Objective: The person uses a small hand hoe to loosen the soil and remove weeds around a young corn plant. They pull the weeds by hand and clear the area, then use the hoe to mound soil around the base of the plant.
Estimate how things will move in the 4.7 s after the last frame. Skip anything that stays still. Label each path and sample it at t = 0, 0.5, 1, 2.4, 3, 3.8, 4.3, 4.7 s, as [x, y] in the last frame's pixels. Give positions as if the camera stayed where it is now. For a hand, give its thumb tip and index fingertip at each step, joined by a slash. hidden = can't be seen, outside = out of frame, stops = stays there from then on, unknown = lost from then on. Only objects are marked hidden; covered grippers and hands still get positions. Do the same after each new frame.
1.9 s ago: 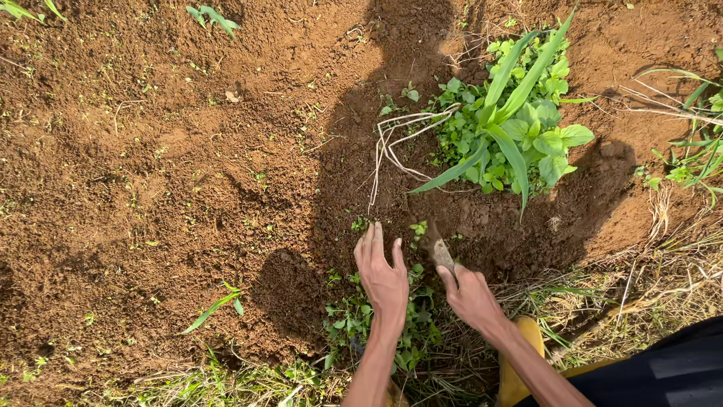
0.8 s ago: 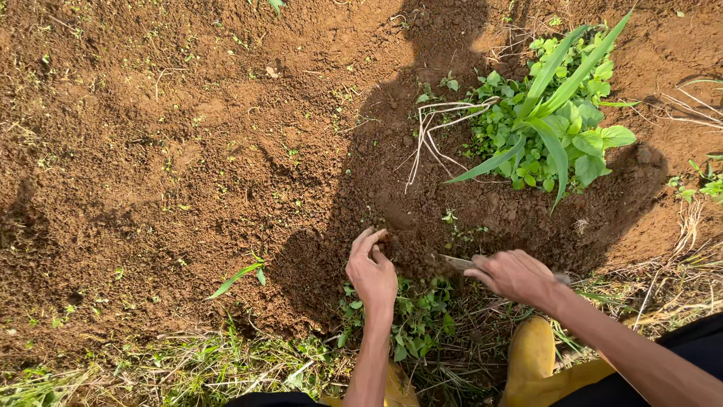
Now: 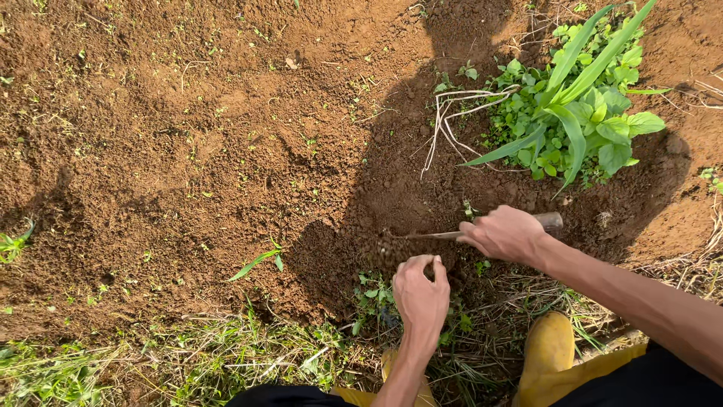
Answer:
long soil-stained weeding knife: [461, 235] [516, 198] [511, 219] [705, 203] [638, 175] [629, 186] [635, 246] [636, 232]
tall broad-leaved weed: [618, 132] [618, 132] [618, 132] [638, 112] [667, 121] [684, 113] [672, 143] [667, 216]
left hand: [437, 261]/[436, 260] [431, 226]/[428, 221] [429, 210]/[419, 192] [608, 166]/[593, 134] [623, 151]/[616, 141] [621, 130]/[621, 134] [600, 163]/[607, 169] [586, 231]/[605, 230]
right hand: [460, 241]/[476, 233] [528, 208]/[541, 214] [516, 233]/[525, 231] [712, 214]/[704, 239] [644, 182]/[633, 202] [634, 191]/[620, 206] [619, 207]/[605, 211] [642, 260]/[635, 265]

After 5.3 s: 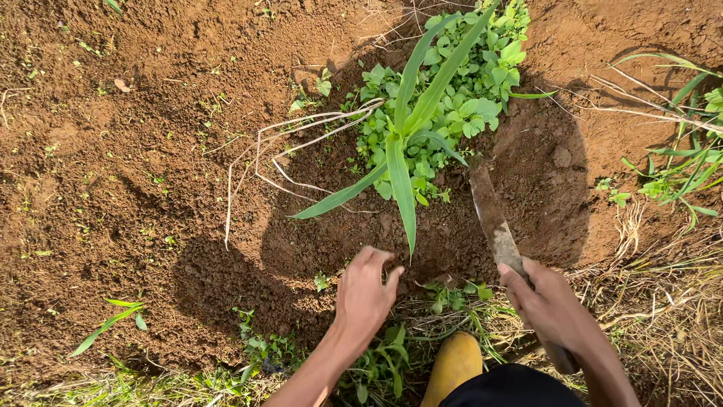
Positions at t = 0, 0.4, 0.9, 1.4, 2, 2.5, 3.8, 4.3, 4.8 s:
long soil-stained weeding knife: [506, 251] [525, 205] [552, 144] [512, 140] [537, 229] [532, 225] [516, 239] [514, 240] [523, 241]
small leafy weed sprigs: [477, 111] [477, 111] [490, 83] [487, 90] [523, 207] [438, 297] stops
small-leaved weed tuft with roots: [420, 187] [420, 187] [420, 187] [420, 187] [420, 187] [420, 187] [405, 188] [410, 243] [363, 370]
left hand: [402, 269]/[391, 257] [495, 187]/[493, 188] [502, 88]/[489, 54] [488, 105]/[494, 104] [499, 224]/[495, 218] [420, 237]/[434, 211] [419, 188]/[410, 192] [429, 241]/[422, 231] [336, 317]/[290, 265]
right hand: [506, 275]/[508, 297] [524, 224]/[516, 247] [557, 154]/[541, 177] [510, 149]/[511, 181] [546, 245]/[547, 268] [531, 242]/[523, 266] [516, 259]/[507, 278] [513, 258]/[506, 280] [524, 263]/[516, 280]

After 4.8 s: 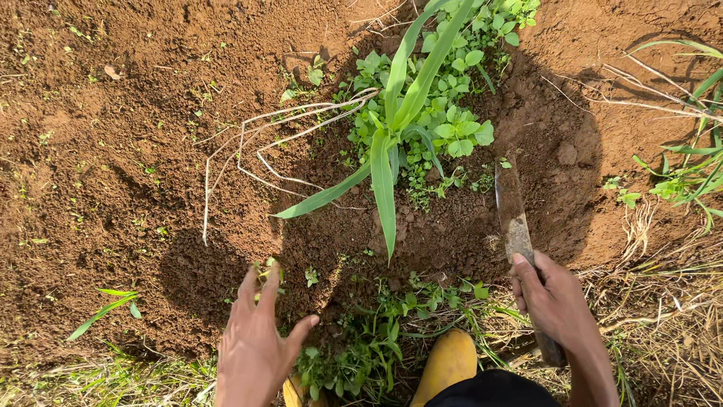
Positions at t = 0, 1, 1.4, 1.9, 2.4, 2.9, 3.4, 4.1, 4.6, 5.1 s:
long soil-stained weeding knife: [519, 242] [551, 225] [548, 230] [582, 239] [629, 250] [578, 244] [569, 249] [557, 247] [570, 132] [566, 11]
round-leaved weed clump: [462, 131] [448, 106] [435, 112] [476, 143] [445, 310] stops
left hand: [319, 317]/[273, 262] [477, 148]/[481, 105] [474, 145]/[470, 110] [509, 205]/[518, 163] [500, 247]/[505, 260] [441, 143]/[453, 149] [474, 225]/[494, 222] [459, 187]/[454, 207] [467, 182]/[477, 164] [541, 95]/[551, 115]
right hand: [518, 265]/[509, 282] [549, 243]/[535, 262] [547, 252]/[533, 269] [577, 258]/[563, 280] [620, 272]/[602, 289] [573, 266]/[562, 289] [564, 269]/[554, 291] [552, 267]/[540, 285] [578, 144]/[573, 174] [572, 36]/[602, 42]

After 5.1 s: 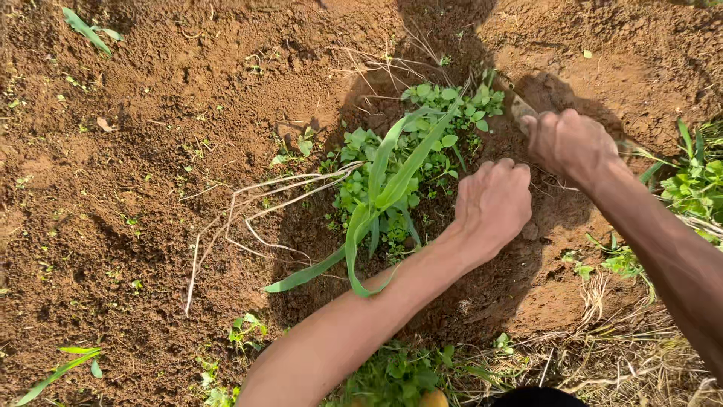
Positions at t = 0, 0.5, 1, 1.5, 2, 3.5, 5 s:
long soil-stained weeding knife: [524, 113] [511, 155] [569, 88] [568, 94] [540, 115] [525, 155] [492, 111]
bunch of long pale dry stalks: [255, 201] [255, 201] [255, 201] [255, 201] [255, 201] [275, 203] [291, 207]
left hand: [504, 187]/[512, 207] [438, 128]/[446, 117] [483, 96]/[473, 76] [491, 66]/[478, 61] [450, 133]/[449, 126] [463, 147]/[477, 137] [449, 144]/[422, 124]
right hand: [530, 134]/[554, 141] [518, 171]/[545, 190] [612, 91]/[619, 98] [580, 95]/[593, 119] [551, 116]/[570, 139] [531, 156]/[560, 174] [499, 110]/[527, 115]

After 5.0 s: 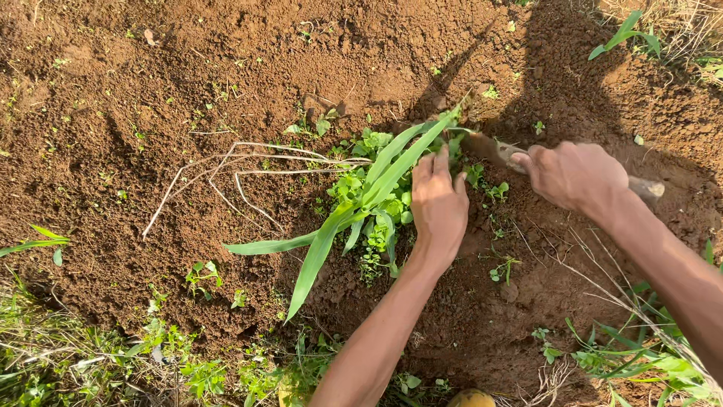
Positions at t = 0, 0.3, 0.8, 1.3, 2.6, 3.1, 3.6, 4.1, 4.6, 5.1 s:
long soil-stained weeding knife: [517, 158] [507, 188] [501, 202] [488, 225] [490, 401] [515, 385] [612, 355] [541, 215] [510, 205] [489, 238]
bunch of long pale dry stalks: [249, 164] [249, 164] [249, 164] [249, 164] [375, 248] [386, 240] [462, 366] [435, 354] stops
left hand: [461, 173]/[443, 145] [456, 178]/[431, 149] [460, 202]/[414, 183] [463, 205]/[451, 187] [401, 319]/[409, 296] [395, 299]/[385, 261] [411, 380]/[399, 380] [436, 207]/[443, 176] [450, 196]/[446, 177] [447, 201]/[446, 187]
right hand: [524, 159]/[551, 175] [515, 194]/[542, 206] [503, 207]/[528, 238] [498, 233]/[505, 255] outside/[519, 389] outside/[544, 372] [638, 370]/[633, 361] [555, 229]/[565, 263] [519, 224]/[533, 239] [502, 252]/[506, 270]

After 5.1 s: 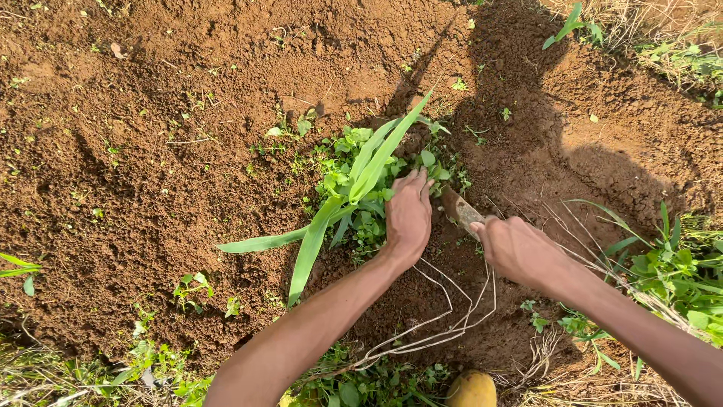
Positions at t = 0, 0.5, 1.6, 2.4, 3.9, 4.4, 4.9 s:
long soil-stained weeding knife: [471, 219] [493, 250] [496, 232] [444, 222] [455, 241] [438, 238] [501, 248]
handful of green weeds: [436, 172] [449, 201] [366, 347] [366, 347] hidden hidden hidden
left hand: [429, 188]/[426, 176] [433, 210]/[442, 217] [394, 203]/[411, 174] [394, 191]/[412, 189] [380, 233]/[387, 203] [379, 234]/[383, 244] [385, 353]/[384, 367]
right hand: [485, 230]/[489, 249] [504, 263]/[517, 291] [503, 242]/[520, 270] [457, 235]/[460, 253] [463, 252]/[482, 272] [462, 259]/[466, 257] [512, 266]/[526, 283]

